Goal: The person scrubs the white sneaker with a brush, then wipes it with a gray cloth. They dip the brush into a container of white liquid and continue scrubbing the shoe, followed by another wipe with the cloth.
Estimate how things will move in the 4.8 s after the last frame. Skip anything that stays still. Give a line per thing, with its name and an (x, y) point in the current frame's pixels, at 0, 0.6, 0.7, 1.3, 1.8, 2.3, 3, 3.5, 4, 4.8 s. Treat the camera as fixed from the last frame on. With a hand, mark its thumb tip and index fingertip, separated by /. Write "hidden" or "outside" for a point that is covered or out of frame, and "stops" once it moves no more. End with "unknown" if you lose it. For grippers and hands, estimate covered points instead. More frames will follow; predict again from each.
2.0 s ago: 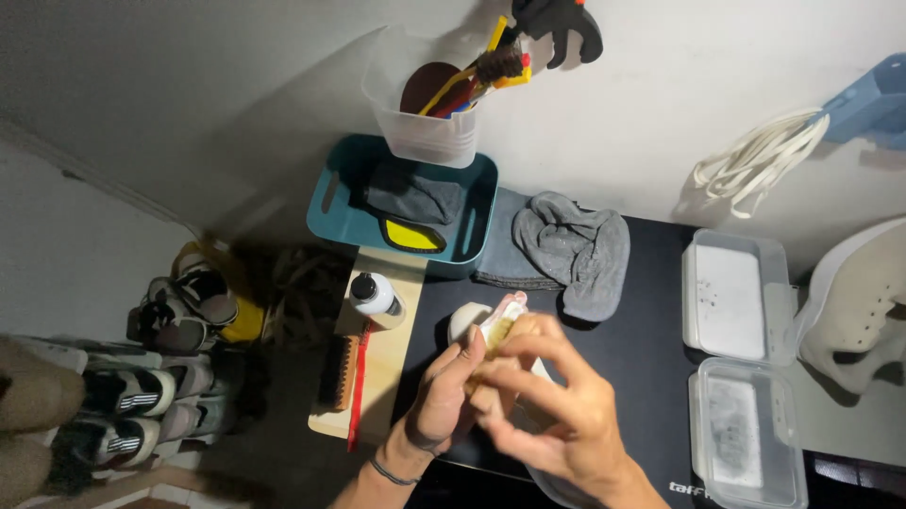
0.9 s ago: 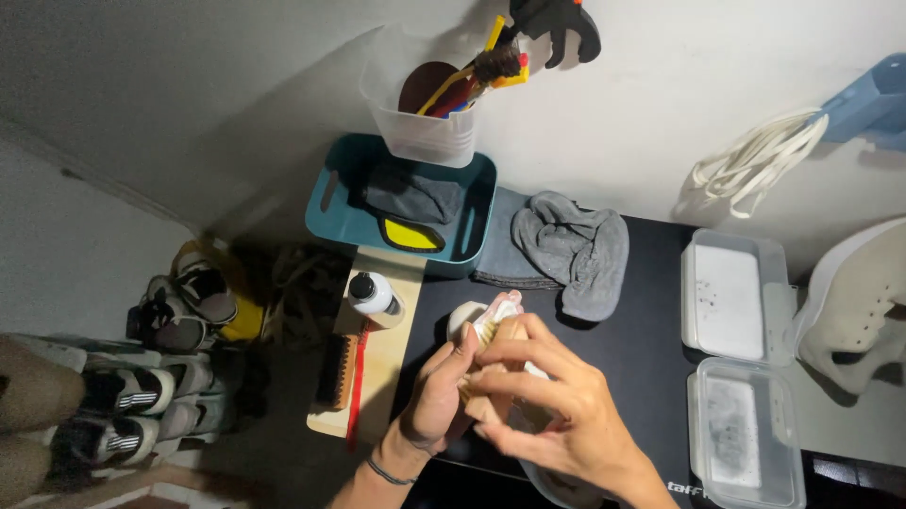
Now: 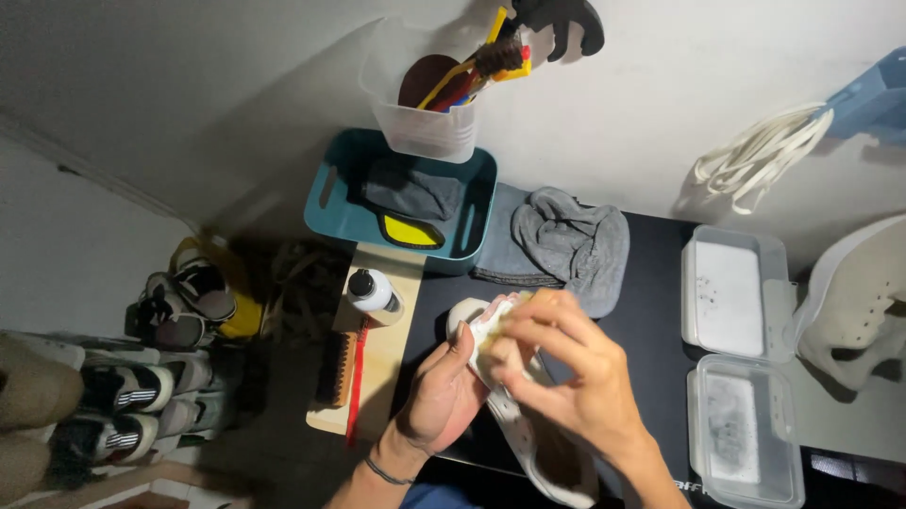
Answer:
wooden brush with pale bristles: (510, 334) (522, 307) (488, 343) (499, 345) (482, 357) (497, 357) (524, 304) (524, 297) (518, 307) (494, 350)
left hand: (468, 322)/(513, 295) (466, 321)/(508, 293) (461, 320)/(502, 298) (458, 322)/(509, 295) (458, 308)/(505, 285) (446, 313)/(500, 293) (455, 319)/(506, 291) stops
right hand: (496, 360)/(504, 331) (508, 321)/(515, 297) (465, 402)/(462, 376) (487, 381)/(493, 344) (469, 418)/(460, 388) (475, 399)/(474, 385) (519, 319)/(532, 294) (510, 326)/(518, 297) (494, 352)/(501, 318) (466, 428)/(455, 380)

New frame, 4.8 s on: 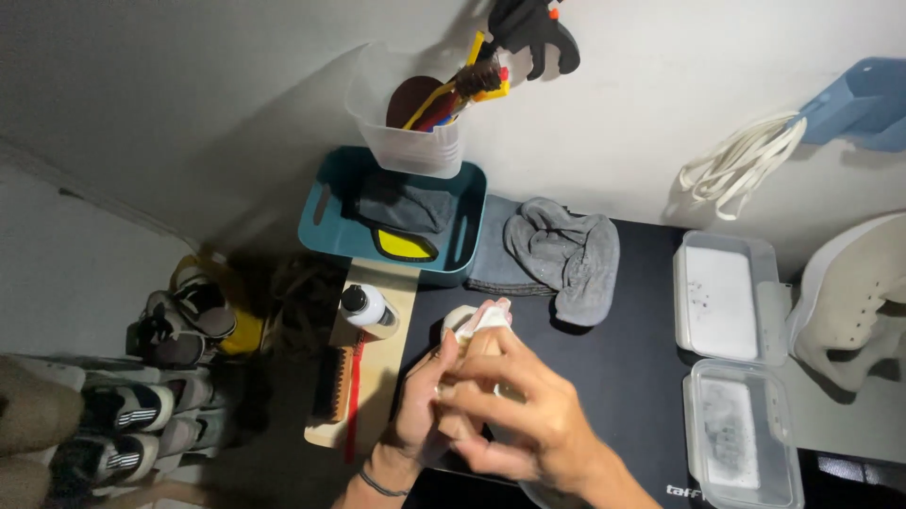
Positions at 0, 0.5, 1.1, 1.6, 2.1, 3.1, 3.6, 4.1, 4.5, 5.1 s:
white sneaker: (510, 424) (499, 421) (517, 406) (512, 412) stops
wooden brush with pale bristles: (476, 362) (490, 349) (612, 350) (601, 374) (594, 377) stops
light gray cloth: (565, 257) (565, 257) (565, 257) (565, 257) (565, 257) (524, 299) (565, 276) (625, 244) (567, 288) (569, 273)
left hand: (449, 329)/(495, 304) (454, 328)/(498, 307) (461, 334)/(485, 301) (427, 333)/(448, 290) (412, 346)/(430, 301) (508, 202)/(552, 280) (557, 228)/(621, 255) (550, 262)/(553, 180) (592, 272)/(571, 169) (451, 349)/(440, 311)
right hand: (453, 440)/(442, 393) (454, 406)/(450, 383) (660, 341)/(628, 336) (651, 388)/(630, 351) (630, 295)/(623, 289) (527, 265)/(507, 254) (622, 214)/(595, 271) (706, 210)/(659, 199) (578, 276)/(583, 232) (620, 260)/(605, 248)

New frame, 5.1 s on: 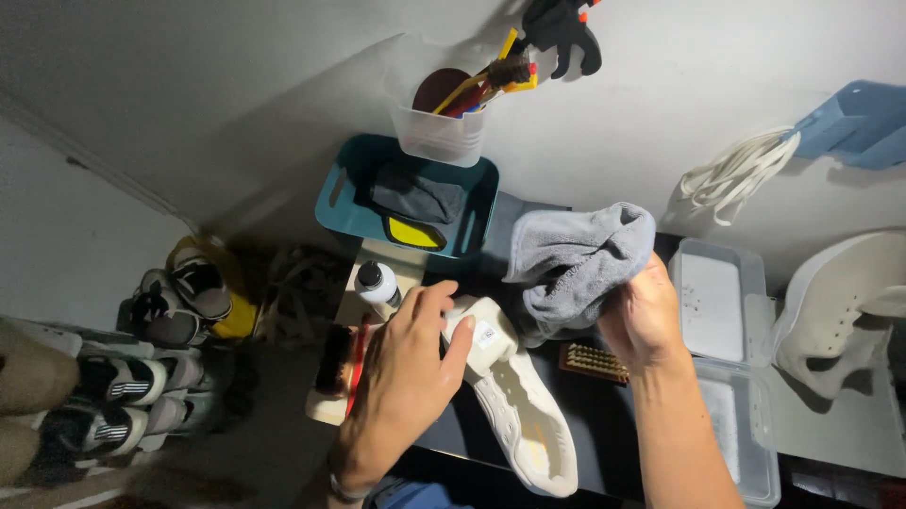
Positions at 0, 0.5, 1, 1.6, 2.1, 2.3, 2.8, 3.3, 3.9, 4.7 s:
white sneaker: (514, 394) (510, 389) (503, 397) (503, 391) (500, 385) (503, 387) (500, 385) stops
light gray cloth: (580, 262) (623, 265) (503, 327) (527, 334) (526, 322) (532, 321) (530, 316) (529, 309) (534, 305) (549, 293)
left hand: (467, 322)/(457, 289) (485, 333)/(478, 331) (497, 330)/(509, 320) (518, 343)/(522, 284) (494, 314)/(502, 301) (510, 310)/(515, 296) (513, 292)/(511, 297) (516, 273)/(508, 299) (507, 271)/(507, 294) (529, 254)/(512, 299)
right hand: (628, 252)/(615, 241) (676, 276)/(639, 234) (506, 364)/(492, 283) (531, 347)/(528, 282) (522, 308)/(532, 313) (533, 305)/(527, 297) (552, 286)/(540, 309) (551, 275)/(543, 304) (543, 280)/(536, 283) (549, 320)/(569, 300)

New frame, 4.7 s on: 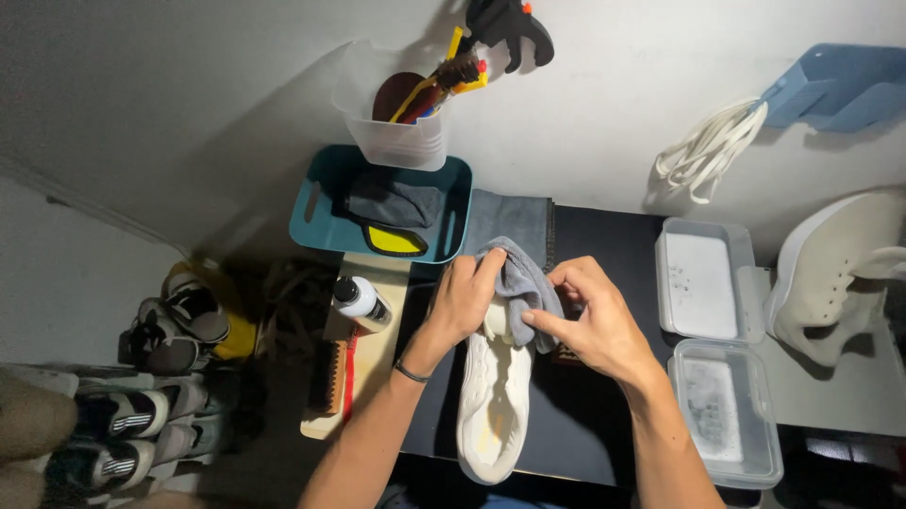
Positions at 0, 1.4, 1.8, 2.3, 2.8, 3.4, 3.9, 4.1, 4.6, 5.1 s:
light gray cloth: (527, 290) (581, 250) (511, 264) (505, 288) (508, 285) (502, 289) (500, 284) (505, 286) (508, 290) (516, 286)
left hand: (504, 252)/(492, 299) (486, 298)/(491, 290) (484, 299)/(494, 283) (499, 276)/(484, 243) (465, 269)/(449, 268) (470, 303)/(448, 293) (498, 327)/(485, 274) (497, 331)/(490, 303) (490, 326)/(492, 310) (500, 273)/(476, 310)
right hand: (529, 317)/(548, 295) (619, 191)/(611, 206) (543, 271)/(506, 256) (521, 306)/(537, 291) (557, 271)/(557, 261) (519, 309)/(544, 325) (510, 324)/(516, 307) (520, 305)/(521, 308) (509, 327)/(519, 312) (512, 307)/(508, 284)

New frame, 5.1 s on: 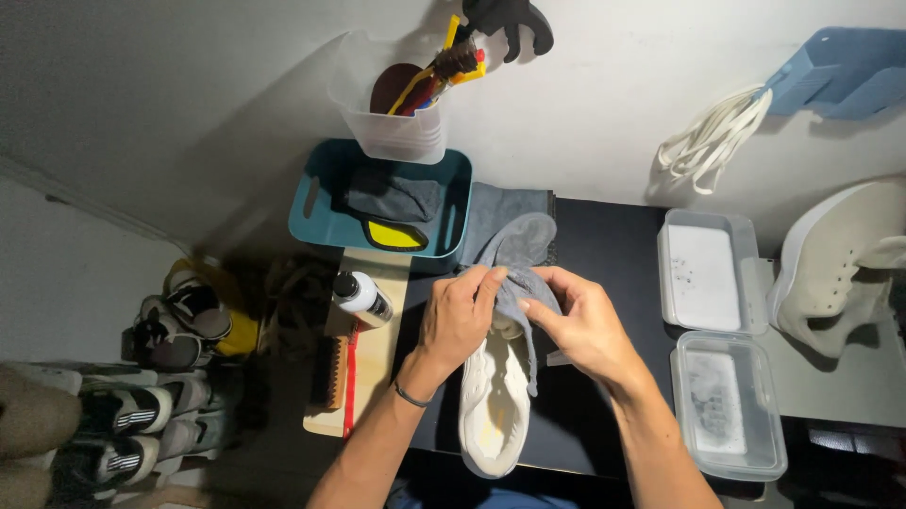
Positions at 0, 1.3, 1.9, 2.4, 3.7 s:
light gray cloth: (518, 280) (520, 263) (520, 263) (564, 241) (607, 232)
left hand: (502, 267)/(478, 304) (498, 250)/(492, 288) (479, 249)/(465, 248) (509, 297)/(495, 287) (496, 290)/(493, 291)
right hand: (514, 301)/(510, 278) (531, 239)/(527, 277) (516, 252)/(526, 281) (605, 189)/(571, 212) (542, 275)/(541, 285)

